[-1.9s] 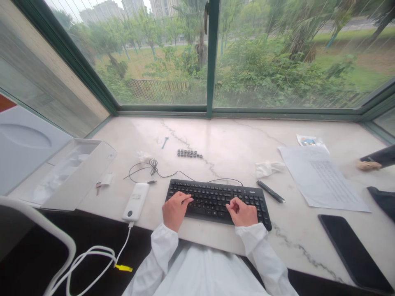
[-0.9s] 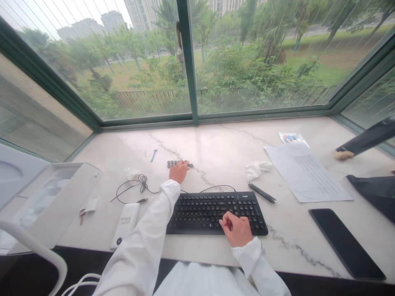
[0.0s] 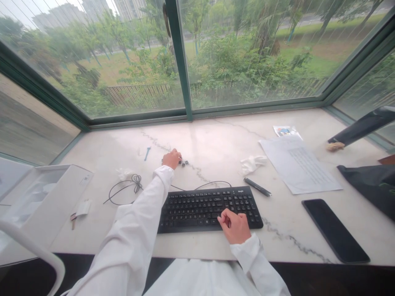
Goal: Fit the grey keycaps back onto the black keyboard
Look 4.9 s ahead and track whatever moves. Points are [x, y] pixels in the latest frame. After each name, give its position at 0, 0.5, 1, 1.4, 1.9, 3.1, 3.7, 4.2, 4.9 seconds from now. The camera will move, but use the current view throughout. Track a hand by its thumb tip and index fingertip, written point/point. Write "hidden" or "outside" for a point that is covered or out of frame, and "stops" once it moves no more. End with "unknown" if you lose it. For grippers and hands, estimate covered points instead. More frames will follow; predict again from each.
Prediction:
grey keycap: [180, 157] [180, 156] [187, 199] [191, 213] [190, 211] [192, 212] stops
left hand: [181, 158]/[181, 158] [182, 157]/[181, 156] [187, 201]/[188, 198] [192, 215]/[193, 210] [191, 214]/[191, 209] [194, 214]/[193, 208] [193, 213]/[194, 212] [192, 211]/[194, 212] [191, 212]/[189, 211]
right hand: [222, 218]/[224, 223] [222, 218]/[224, 223] [210, 218]/[213, 222] [206, 220]/[209, 224] [206, 220]/[208, 224] [206, 220]/[207, 223] [205, 220]/[207, 223] [198, 209]/[200, 212] [197, 208]/[200, 211]

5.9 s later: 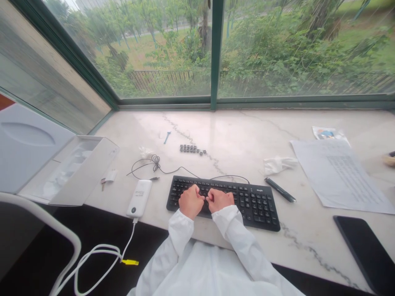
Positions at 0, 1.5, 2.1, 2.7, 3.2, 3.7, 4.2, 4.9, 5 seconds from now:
grey keycap: [195, 147] [194, 145] [201, 162] [199, 195] stops
left hand: [201, 198]/[198, 196] [195, 147]/[196, 147] [202, 163]/[201, 162] [199, 196]/[200, 195] [199, 197]/[197, 194] [199, 197]/[194, 193] [201, 201]/[200, 196] stops
right hand: [211, 199]/[212, 201] [228, 202]/[229, 209] [220, 204]/[222, 210] [207, 201]/[209, 203] [209, 202]/[209, 204] [206, 196]/[208, 197] stops

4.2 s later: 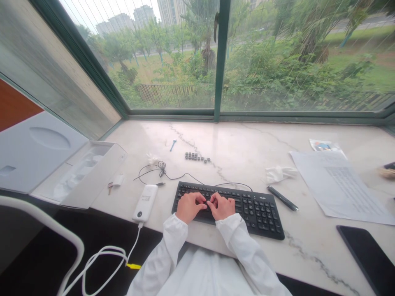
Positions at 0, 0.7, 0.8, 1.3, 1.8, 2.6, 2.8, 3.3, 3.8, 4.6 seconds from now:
left hand: [206, 207]/[205, 202] [205, 206]/[204, 203] [204, 205]/[204, 203] [204, 204]/[205, 205] [206, 203]/[205, 202] [204, 204]/[200, 200] [204, 204]/[199, 200] [197, 201]/[192, 204] [191, 177]/[190, 176] [198, 152]/[198, 151]
right hand: [210, 202]/[212, 203] [211, 202]/[212, 203] [211, 202]/[212, 203] [210, 203]/[212, 204] [210, 203]/[211, 204] [210, 203]/[212, 204] [210, 203]/[211, 204] [222, 202]/[223, 205] [230, 206]/[232, 209] [226, 205]/[227, 209]

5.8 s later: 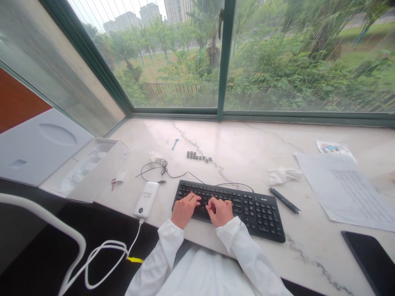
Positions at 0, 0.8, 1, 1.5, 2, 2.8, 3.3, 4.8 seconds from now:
right hand: [210, 207]/[210, 208] [209, 206]/[209, 207] [209, 203]/[209, 205] [206, 201]/[207, 202] [206, 200]/[207, 201] [206, 201]/[205, 202] [206, 203]/[205, 203] [217, 198]/[218, 202]

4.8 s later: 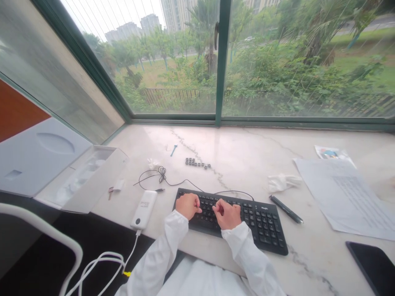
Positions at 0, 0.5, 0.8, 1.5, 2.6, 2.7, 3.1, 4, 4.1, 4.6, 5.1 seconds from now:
grey keycap: [193, 160] [193, 160] [193, 159] [196, 183] [196, 210] stops
left hand: [200, 214]/[197, 208] [193, 159]/[194, 157] [194, 160]/[194, 159] [197, 185]/[196, 182] [195, 212]/[197, 210] [195, 211]/[197, 210] [195, 211]/[197, 211] [196, 212]/[196, 210] [196, 212]/[196, 210] stops
right hand: [216, 208]/[218, 212] [221, 209]/[222, 214] [223, 209]/[223, 213] [214, 211]/[216, 215] [211, 221]/[212, 225] [210, 219]/[211, 223] [199, 209]/[200, 212] [200, 209]/[203, 211] [200, 209]/[202, 210] stops

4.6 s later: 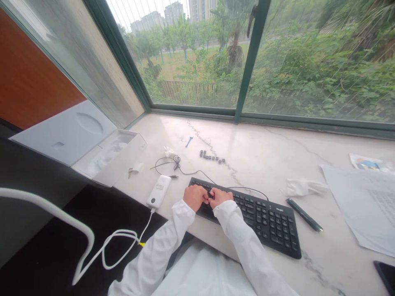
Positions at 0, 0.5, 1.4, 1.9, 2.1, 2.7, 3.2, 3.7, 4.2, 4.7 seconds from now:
grey keycap: [204, 152] [204, 152] [204, 152] [204, 152] [204, 152] [204, 152] [205, 150] [207, 162] [202, 192] [202, 196]
left hand: [207, 202]/[207, 199] [206, 200]/[205, 197] [205, 200]/[201, 190] [202, 198]/[197, 194] [196, 191]/[191, 190] [203, 155]/[203, 155] [207, 150]/[206, 150] [208, 166]/[208, 162] [202, 195]/[202, 191] [201, 198]/[201, 196]
right hand: [211, 199]/[213, 198] [210, 198]/[212, 197] [211, 199]/[212, 197] [215, 197]/[219, 199] [228, 197]/[233, 201] [222, 203]/[224, 207] [230, 204]/[232, 209] [219, 203]/[221, 207] [211, 207]/[213, 211] [211, 207]/[214, 210]

